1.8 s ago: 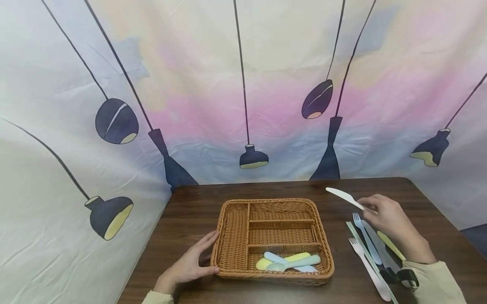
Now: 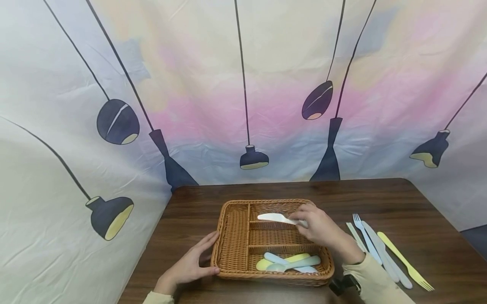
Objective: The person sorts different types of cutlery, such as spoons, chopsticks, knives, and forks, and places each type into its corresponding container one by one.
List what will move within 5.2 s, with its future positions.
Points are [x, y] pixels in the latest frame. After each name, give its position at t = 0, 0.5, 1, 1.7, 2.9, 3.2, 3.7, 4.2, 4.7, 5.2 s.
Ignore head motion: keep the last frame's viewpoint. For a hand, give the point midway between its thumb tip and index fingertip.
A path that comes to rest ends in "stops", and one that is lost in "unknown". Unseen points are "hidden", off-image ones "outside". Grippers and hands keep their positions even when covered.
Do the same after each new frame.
white plastic knife: [285, 220] [283, 242] stops
gray-green plastic knife: [380, 248] [380, 248] [380, 248] [380, 248] [380, 248] [380, 248] [380, 248] [380, 250] [376, 243] [374, 238]
right hand: [286, 224] [284, 230] [286, 229] [295, 221] [342, 217] [352, 224] [365, 231] [370, 234] stops

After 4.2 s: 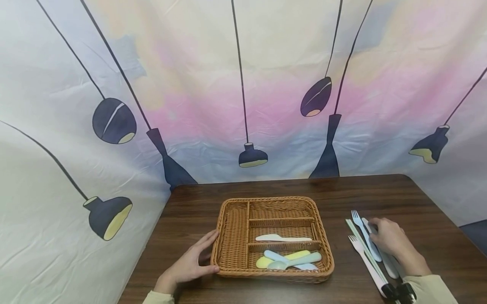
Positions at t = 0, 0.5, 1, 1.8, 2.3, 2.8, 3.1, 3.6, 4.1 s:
gray-green plastic knife: [380, 247] [375, 241] [373, 235] [366, 220] [357, 211] [344, 205] [336, 202] [323, 199] [311, 200]
right hand: [369, 230] [368, 231] [369, 231] [361, 220] [353, 213] [338, 205] [330, 202] [316, 200] [302, 199]

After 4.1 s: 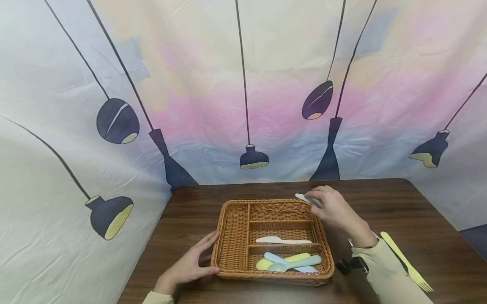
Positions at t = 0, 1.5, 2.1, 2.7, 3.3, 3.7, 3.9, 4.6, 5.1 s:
gray-green plastic knife: [312, 202] [276, 225] [283, 235] stops
right hand: [302, 201] [263, 219] [267, 218] [272, 212] [298, 205] [314, 205] [318, 205] [340, 211] [357, 225]

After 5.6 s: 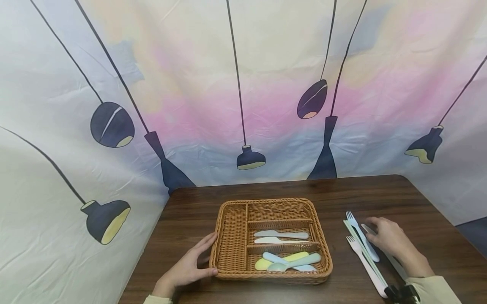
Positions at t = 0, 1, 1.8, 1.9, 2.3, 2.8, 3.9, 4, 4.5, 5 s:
gray-green plastic knife: [388, 255] [370, 234] [369, 235] [369, 235] [367, 235] [368, 235] [369, 232] [368, 231] [365, 223] [356, 211]
right hand: [364, 229] [368, 234] [364, 236] [364, 237] [364, 235] [363, 238] [364, 235] [364, 234] [360, 226] [351, 213]

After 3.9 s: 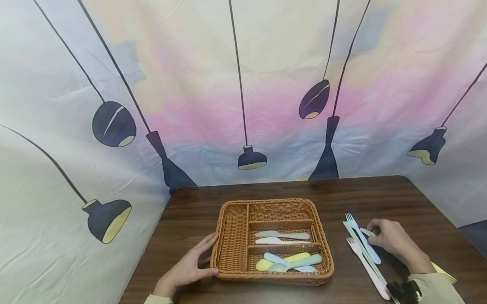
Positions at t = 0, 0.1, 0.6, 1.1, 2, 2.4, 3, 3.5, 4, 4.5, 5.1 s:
gray-green plastic knife: [371, 234] [371, 232] [368, 224] [358, 211] [330, 196] [317, 193] [299, 192] [284, 196] [277, 200] [272, 206] [278, 235]
right hand: [366, 236] [366, 235] [362, 227] [353, 214] [323, 197] [310, 194] [291, 192] [276, 197] [268, 202] [264, 207] [263, 213]

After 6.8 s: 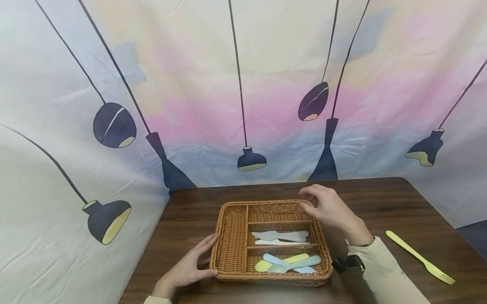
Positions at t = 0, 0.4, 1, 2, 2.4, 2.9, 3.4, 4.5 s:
light blue plastic fork: [357, 236] [357, 236] [357, 236] [357, 236] [357, 236] [357, 236] [360, 239] [368, 233]
right hand: [294, 200] [305, 200] [320, 201] [339, 207] [349, 219] [352, 227] [354, 231] [360, 233]

